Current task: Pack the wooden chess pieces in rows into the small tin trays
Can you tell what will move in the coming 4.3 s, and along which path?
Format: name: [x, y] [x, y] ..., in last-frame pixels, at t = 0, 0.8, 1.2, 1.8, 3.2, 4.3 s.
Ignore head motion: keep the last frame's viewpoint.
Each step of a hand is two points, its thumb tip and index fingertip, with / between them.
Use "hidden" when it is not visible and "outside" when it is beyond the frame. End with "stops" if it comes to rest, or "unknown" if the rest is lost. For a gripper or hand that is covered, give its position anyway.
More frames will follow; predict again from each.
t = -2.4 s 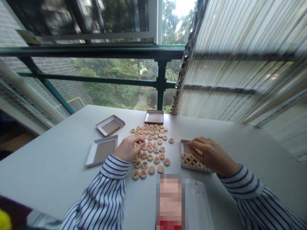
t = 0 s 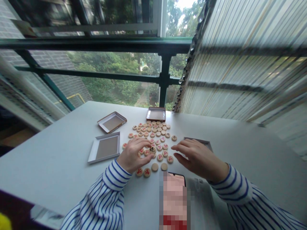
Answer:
round wooden chess piece with black character: [152, 150] [181, 141] [196, 133] [202, 133] [197, 137] [195, 147]
left hand: [152, 154]/[152, 147] [179, 145]/[178, 138] [194, 137]/[193, 131] [202, 139]/[200, 132] [195, 136]/[196, 136] [188, 144]/[188, 139]
right hand: [177, 155]/[171, 151] [203, 141]/[196, 138] [206, 135]/[199, 134] [204, 133]/[198, 133] [198, 141]/[195, 138] [195, 148]/[194, 148]

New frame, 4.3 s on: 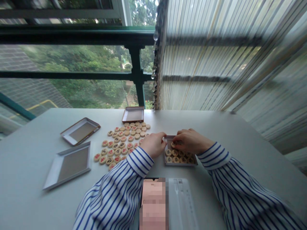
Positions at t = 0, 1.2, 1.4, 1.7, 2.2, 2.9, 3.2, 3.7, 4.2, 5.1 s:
left hand: [167, 142]/[168, 137] [165, 144]/[167, 138] [166, 144]/[167, 139] [166, 144]/[167, 139] [165, 144]/[167, 139] [160, 135]/[162, 130] [155, 128]/[155, 126] [144, 121]/[143, 122] [132, 119]/[132, 119] [107, 141]/[109, 139]
right hand: [175, 146]/[174, 145] [176, 147]/[174, 146] [176, 147]/[174, 146] [176, 147]/[174, 146] [177, 147]/[174, 146] [182, 132]/[181, 134] [182, 129]/[179, 129] [181, 128]/[179, 128] [179, 131]/[175, 129] [164, 137]/[161, 136]

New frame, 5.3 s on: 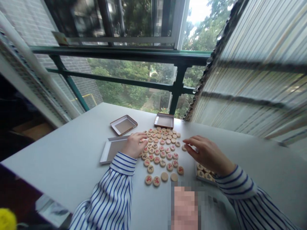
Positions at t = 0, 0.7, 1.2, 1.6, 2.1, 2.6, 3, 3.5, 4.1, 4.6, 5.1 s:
round wooden chess piece with black character: hidden hidden hidden [147, 145] [147, 143] [149, 137] [152, 136] [165, 141] [192, 144] [207, 137] [206, 142]
left hand: [147, 140]/[148, 138] [150, 146]/[151, 142] [151, 147]/[151, 142] [151, 147]/[150, 142] [151, 145]/[150, 141] [151, 140]/[150, 136] [153, 139]/[153, 133] [166, 144]/[164, 138] [192, 147]/[190, 140] [208, 139]/[204, 134] [208, 142]/[203, 141]
right hand: [187, 146]/[183, 144] [172, 147]/[168, 145] [170, 148]/[167, 146] [171, 148]/[167, 146] [171, 149]/[167, 146] [172, 148]/[168, 146] [178, 146]/[174, 144] [200, 148]/[194, 142] [218, 150]/[211, 144] [221, 148]/[214, 142] [215, 148]/[208, 143]

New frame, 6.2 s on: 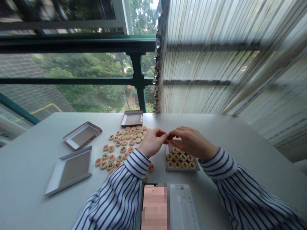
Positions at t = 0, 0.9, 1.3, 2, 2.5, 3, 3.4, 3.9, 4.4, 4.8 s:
round wooden chess piece with black character: [168, 137] [170, 143] [170, 148] stops
left hand: [168, 135]/[168, 137] [164, 140]/[165, 138] [165, 143]/[166, 139] stops
right hand: [172, 141]/[169, 138] [171, 145]/[170, 143] [170, 148]/[171, 146] [169, 150]/[172, 148] [172, 149]/[171, 149] [171, 149]/[171, 150] [171, 150]/[171, 150] [172, 151]/[171, 150] [172, 151]/[172, 151] [175, 149]/[172, 146]

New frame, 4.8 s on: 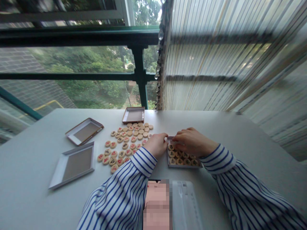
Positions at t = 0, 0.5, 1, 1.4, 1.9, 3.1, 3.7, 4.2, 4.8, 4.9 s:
left hand: [167, 142]/[169, 137] [166, 141]/[168, 136] [152, 123]/[152, 125] [141, 116]/[140, 117] [121, 128]/[121, 128] [126, 146]/[126, 141] [126, 146]/[127, 141] [127, 144]/[127, 138] stops
right hand: [177, 146]/[174, 143] [178, 145]/[174, 143] [176, 134]/[175, 135] [174, 135]/[172, 135] [171, 138]/[169, 137] [140, 143]/[139, 142] [141, 143]/[141, 142] [142, 143]/[142, 142] [145, 140]/[144, 139] [145, 140]/[143, 138]

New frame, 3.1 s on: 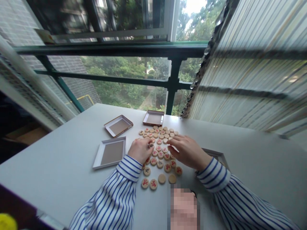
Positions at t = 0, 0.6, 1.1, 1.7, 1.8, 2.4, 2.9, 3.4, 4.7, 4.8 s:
round wooden chess piece with black character: [151, 145] [151, 144] [153, 143] [157, 142] [157, 142] [165, 145] [181, 147] [203, 142] [210, 139] [210, 139]
left hand: [153, 147]/[153, 142] [153, 146]/[153, 142] [155, 145]/[155, 140] [157, 145]/[157, 138] [159, 145]/[157, 139] [165, 148]/[163, 141] [179, 150]/[177, 142] [202, 146]/[200, 135] [209, 145]/[206, 132] [209, 144]/[204, 132]
right hand: [170, 147]/[168, 146] [171, 147]/[169, 146] [172, 147]/[171, 146] [175, 145]/[173, 144] [176, 146]/[173, 143] [188, 145]/[184, 141] [200, 145]/[194, 142] [214, 142]/[208, 141] [214, 139]/[207, 136] [213, 138]/[207, 136]

